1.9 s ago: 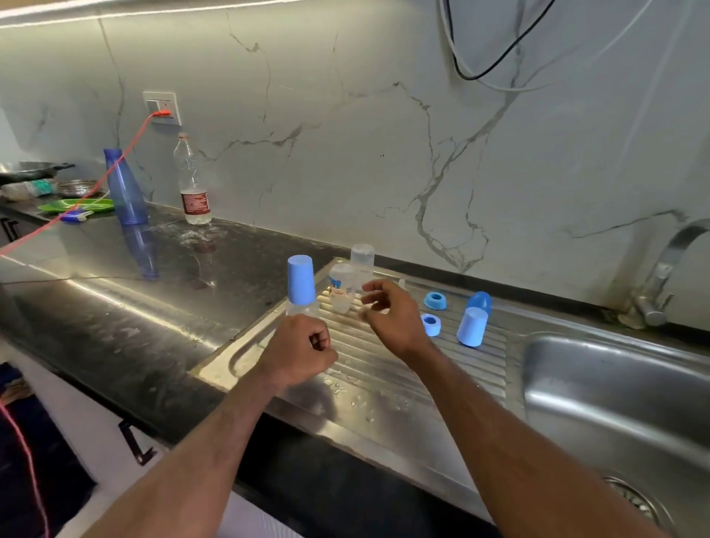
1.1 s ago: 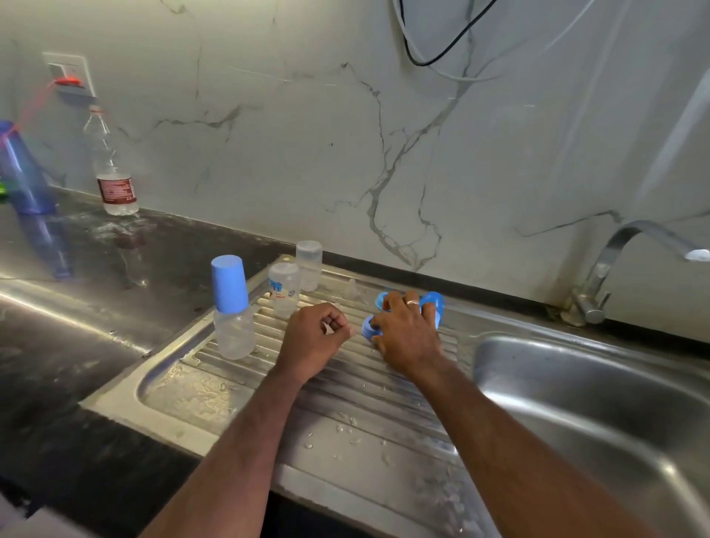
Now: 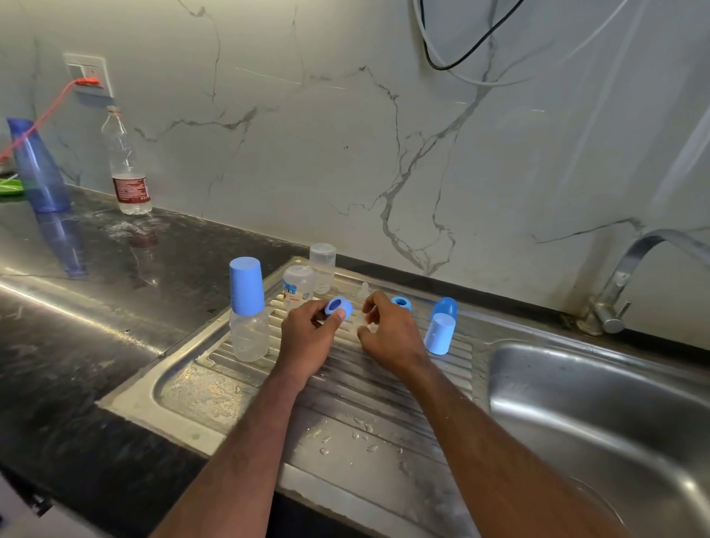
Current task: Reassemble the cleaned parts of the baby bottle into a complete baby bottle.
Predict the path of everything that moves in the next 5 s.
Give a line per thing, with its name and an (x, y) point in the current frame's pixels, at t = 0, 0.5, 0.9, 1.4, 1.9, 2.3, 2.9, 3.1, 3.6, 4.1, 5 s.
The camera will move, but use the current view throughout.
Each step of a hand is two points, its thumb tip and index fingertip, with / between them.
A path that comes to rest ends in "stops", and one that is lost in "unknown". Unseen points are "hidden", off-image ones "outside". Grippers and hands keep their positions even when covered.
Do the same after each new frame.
periwinkle blue screw ring: (338, 308) (399, 334) (405, 331) (405, 335) (409, 337) (408, 345) (407, 339) (408, 338) (406, 342) (404, 353) (399, 342)
clear silicone nipple: (363, 325) (414, 345) (412, 338) (408, 333) (414, 335) (420, 340) (421, 337) (423, 337) (421, 338) (425, 350) (413, 328)
left hand: (340, 309)/(338, 307) (395, 337)/(399, 331) (411, 338)/(406, 325) (407, 349)/(407, 326) (414, 353)/(416, 325) (422, 362)/(422, 337) (416, 351)/(420, 327) (418, 350)/(421, 329) (414, 345)/(418, 333) (408, 335)/(424, 349) (389, 320)/(413, 338)
right hand: (361, 328)/(364, 310) (407, 347)/(417, 339) (412, 341)/(417, 332) (422, 344)/(415, 341) (420, 339)/(421, 318) (415, 337)/(418, 334) (422, 332)/(418, 336) (425, 332)/(420, 333) (424, 338)/(417, 333) (417, 356)/(412, 339) (409, 351)/(414, 327)

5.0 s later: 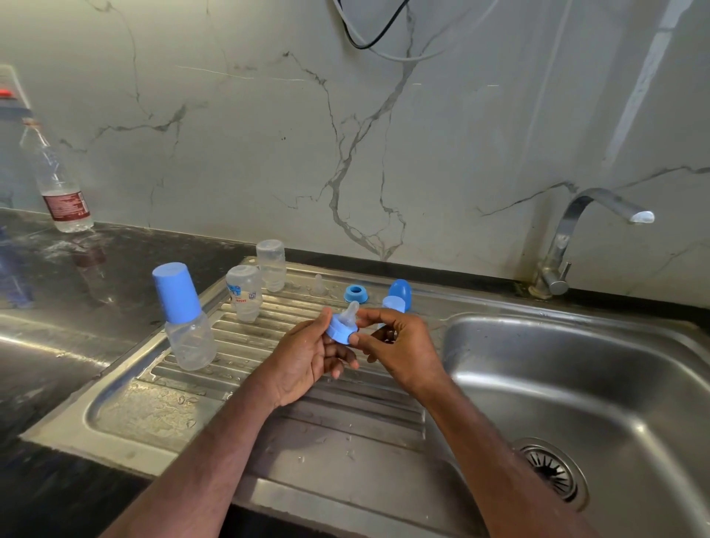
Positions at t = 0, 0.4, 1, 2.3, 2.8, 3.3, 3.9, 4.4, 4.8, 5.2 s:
periwinkle blue screw ring: (342, 329) (329, 330) (330, 332) (379, 316) (373, 324) (374, 325) (380, 307) (376, 302) (372, 302) (367, 307)
clear silicone nipple: (349, 314) (340, 317) (340, 320) (399, 312) (393, 319) (393, 322) (397, 297) (392, 293) (387, 289) (382, 296)
clear baby bottle body with printed label: (244, 293) (244, 293) (248, 279) (342, 315) (340, 323) (343, 324) (356, 336) (354, 321) (349, 335) (345, 332)
left hand: (330, 309)/(358, 324) (300, 299)/(292, 304) (266, 284)/(228, 260) (362, 324)/(342, 305) (369, 336)/(367, 312) (370, 343)/(367, 312) (373, 314)/(379, 310) (379, 332)/(368, 304) (360, 307)/(377, 320) (372, 338)/(370, 317)
right hand: (352, 338)/(356, 313) (326, 335)/(341, 308) (326, 335)/(341, 304) (384, 317)/(381, 313) (379, 336)/(375, 308) (377, 340)/(372, 311) (382, 302)/(374, 297) (376, 307)/(375, 297) (378, 304)/(366, 293) (371, 312)/(366, 302)

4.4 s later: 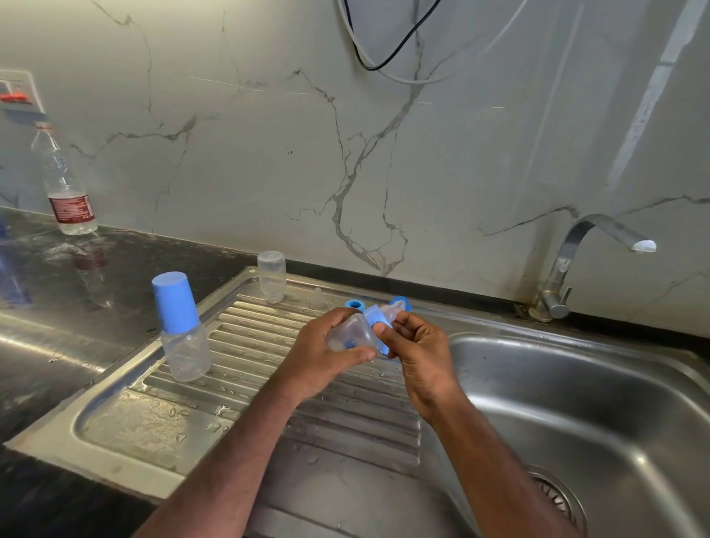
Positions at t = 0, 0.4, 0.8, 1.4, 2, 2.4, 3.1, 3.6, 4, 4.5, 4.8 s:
periwinkle blue screw ring: (376, 319) (372, 320) (366, 324) (342, 323) (353, 330) (354, 330) (359, 333) (344, 336) (273, 347) (251, 345) (267, 342)
clear silicone nipple: (392, 311) (388, 307) (382, 314) (358, 313) (368, 324) (369, 328) hidden hidden hidden hidden hidden
clear baby bottle body with printed label: (353, 338) (347, 352) (343, 349) (319, 333) (328, 336) (328, 335) (335, 337) (322, 346) (271, 376) (253, 376) (268, 371)
periwinkle blue flat-topped cap: (385, 345) (385, 345) (385, 345) (385, 345) (394, 336) (393, 324) (382, 328) (366, 322) (272, 321) (249, 320) (267, 317)
left hand: (377, 351)/(367, 321) (359, 325)/(376, 338) (370, 356)/(369, 334) (346, 353)/(324, 315) (354, 355)/(335, 315) (353, 354)/(341, 315) (359, 355)/(347, 317) (353, 368)/(336, 327) (247, 390)/(233, 383) (205, 393)/(198, 400) (223, 389)/(213, 395)
right hand: (376, 325)/(375, 314) (378, 322)/(366, 310) (370, 330)/(365, 319) (412, 336)/(416, 330) (391, 336)/(400, 312) (396, 325)/(406, 311) (383, 330)/(393, 316) (359, 334)/(372, 310) (272, 333)/(284, 298) (248, 332)/(261, 294) (265, 333)/(277, 294)

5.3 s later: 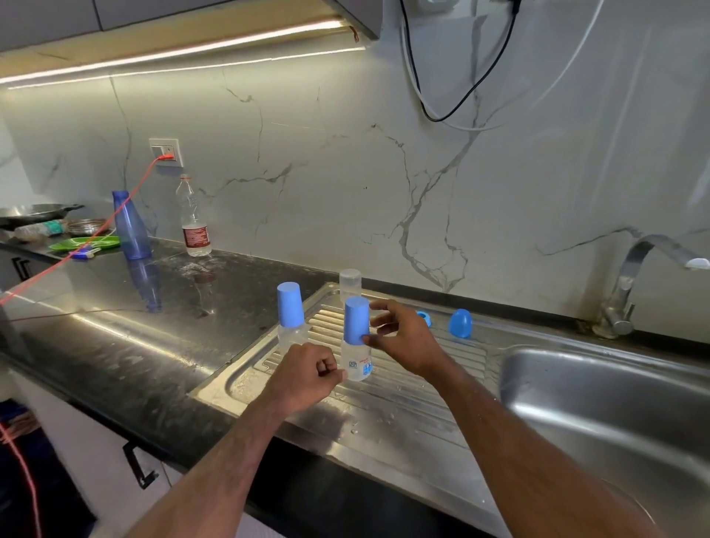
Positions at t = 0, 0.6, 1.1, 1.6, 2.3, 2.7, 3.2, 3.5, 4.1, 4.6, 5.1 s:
turquoise blue screw ring: (424, 319) (424, 319) (420, 316) (409, 315) (395, 326) (395, 325) (421, 310) (454, 328) (464, 338) (464, 344) (461, 347)
clear silicone nipple: (390, 307) (390, 307) (390, 307) (390, 307) (390, 307) (391, 310) (447, 324) (459, 332) (461, 334) (464, 338) (467, 340)
left hand: (344, 375)/(334, 379) (437, 363)/(434, 366) (407, 335)/(408, 328) (413, 329)/(397, 308) (405, 327)/(385, 313) (404, 329)/(381, 309) (426, 314)/(426, 308) (459, 339)/(456, 321) (468, 352)/(465, 326) (470, 357)/(467, 337) (475, 361)/(471, 340)
right hand: (364, 338)/(371, 306) (453, 342)/(449, 330) (431, 318)/(426, 316) (410, 324)/(415, 307) (401, 304)/(405, 313) (388, 306)/(389, 303) (446, 327)/(442, 319) (457, 335)/(454, 331) (472, 339)/(476, 330) (457, 337)/(456, 331) (467, 348)/(459, 333)

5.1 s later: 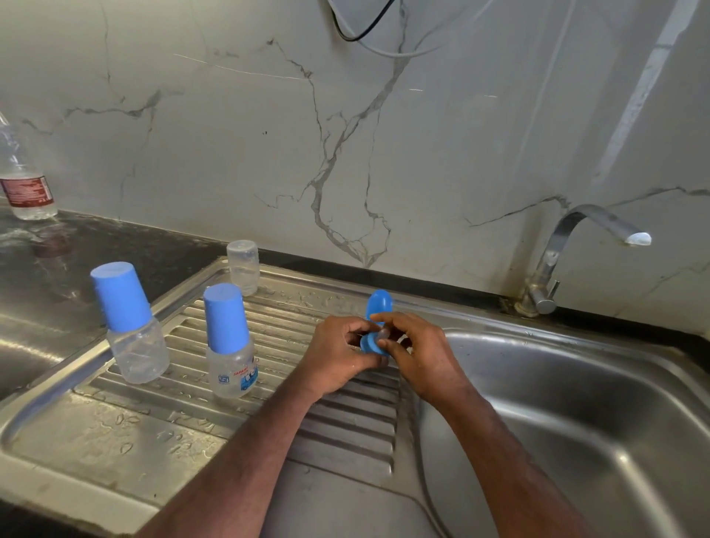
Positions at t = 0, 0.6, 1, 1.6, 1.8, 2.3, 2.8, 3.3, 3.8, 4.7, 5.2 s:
turquoise blue screw ring: (374, 343) (375, 337) (374, 335) (371, 331) (374, 338) (377, 342) (369, 336) (374, 343) (372, 336) (274, 298) (312, 285)
clear silicone nipple: (380, 334) (387, 330) (384, 330) (388, 336) (386, 336) (386, 335) (377, 320) (385, 330) (380, 320) (270, 284) (298, 275)
plain clear baby bottle body: (244, 267) (244, 267) (244, 267) (244, 267) (244, 267) (244, 267) (244, 267) (244, 267) (244, 267) (245, 266) (359, 268)
left hand: (390, 359)/(387, 331) (379, 342)/(387, 321) (380, 337)/(386, 324) (379, 351)/(377, 312) (380, 351)/(386, 322) (382, 342)/(392, 328) (361, 320)/(389, 333) (368, 325)/(390, 329) (364, 323)/(382, 320) (287, 292)/(273, 288) (317, 281)/(316, 282)
right hand: (382, 341)/(373, 323) (396, 326)/(387, 322) (387, 332)/(383, 328) (378, 344)/(382, 318) (387, 338)/(382, 330) (387, 336)/(387, 336) (392, 333)/(389, 304) (387, 324)/(379, 328) (389, 322)/(385, 312) (251, 270)/(238, 242) (350, 279)/(373, 262)

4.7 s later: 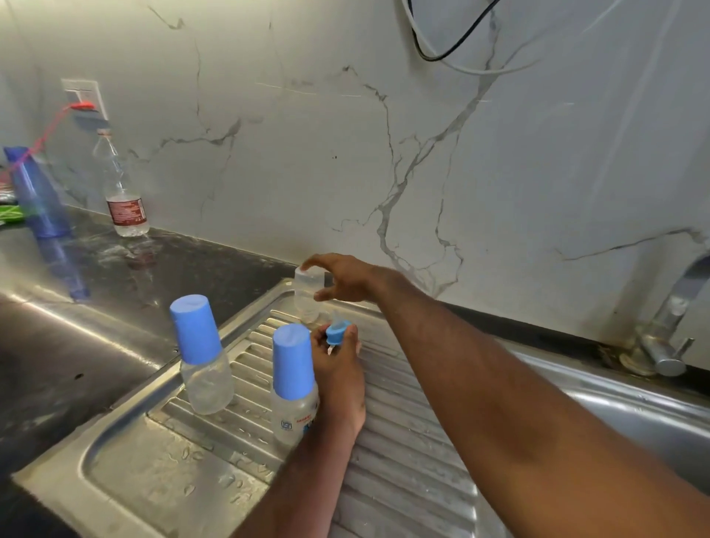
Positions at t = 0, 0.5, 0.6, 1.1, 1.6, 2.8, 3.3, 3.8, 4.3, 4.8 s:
turquoise blue screw ring: (338, 333) (380, 324) (392, 328) (457, 368) (493, 383) (474, 398) (482, 403) (497, 413) (493, 403) (496, 427)
clear silicone nipple: (336, 321) (369, 314) (380, 316) (471, 368) (515, 381) (494, 399) (501, 405) (508, 406) (515, 406) hidden
plain clear baby bottle body: (309, 293) (432, 311) (443, 352) (444, 383) (459, 394) (449, 408) (460, 415) (478, 428) (471, 414) (480, 437)
left hand: (352, 327)/(338, 322) (386, 320)/(383, 320) (402, 325)/(396, 320) (466, 388)/(458, 345) (469, 418)/(459, 353) (468, 419)/(456, 367) (479, 430)/(466, 373) (502, 444)/(481, 382) (489, 430)/(475, 364) (510, 462)/(488, 388)
right hand: (316, 298)/(303, 269) (424, 320)/(450, 302) (435, 360)/(464, 347) (447, 381)/(469, 353) (496, 386)/(499, 365) (470, 403)/(470, 381) (472, 412)/(477, 393) (499, 370)/(492, 418) (485, 421)/(482, 382) (502, 384)/(497, 448)

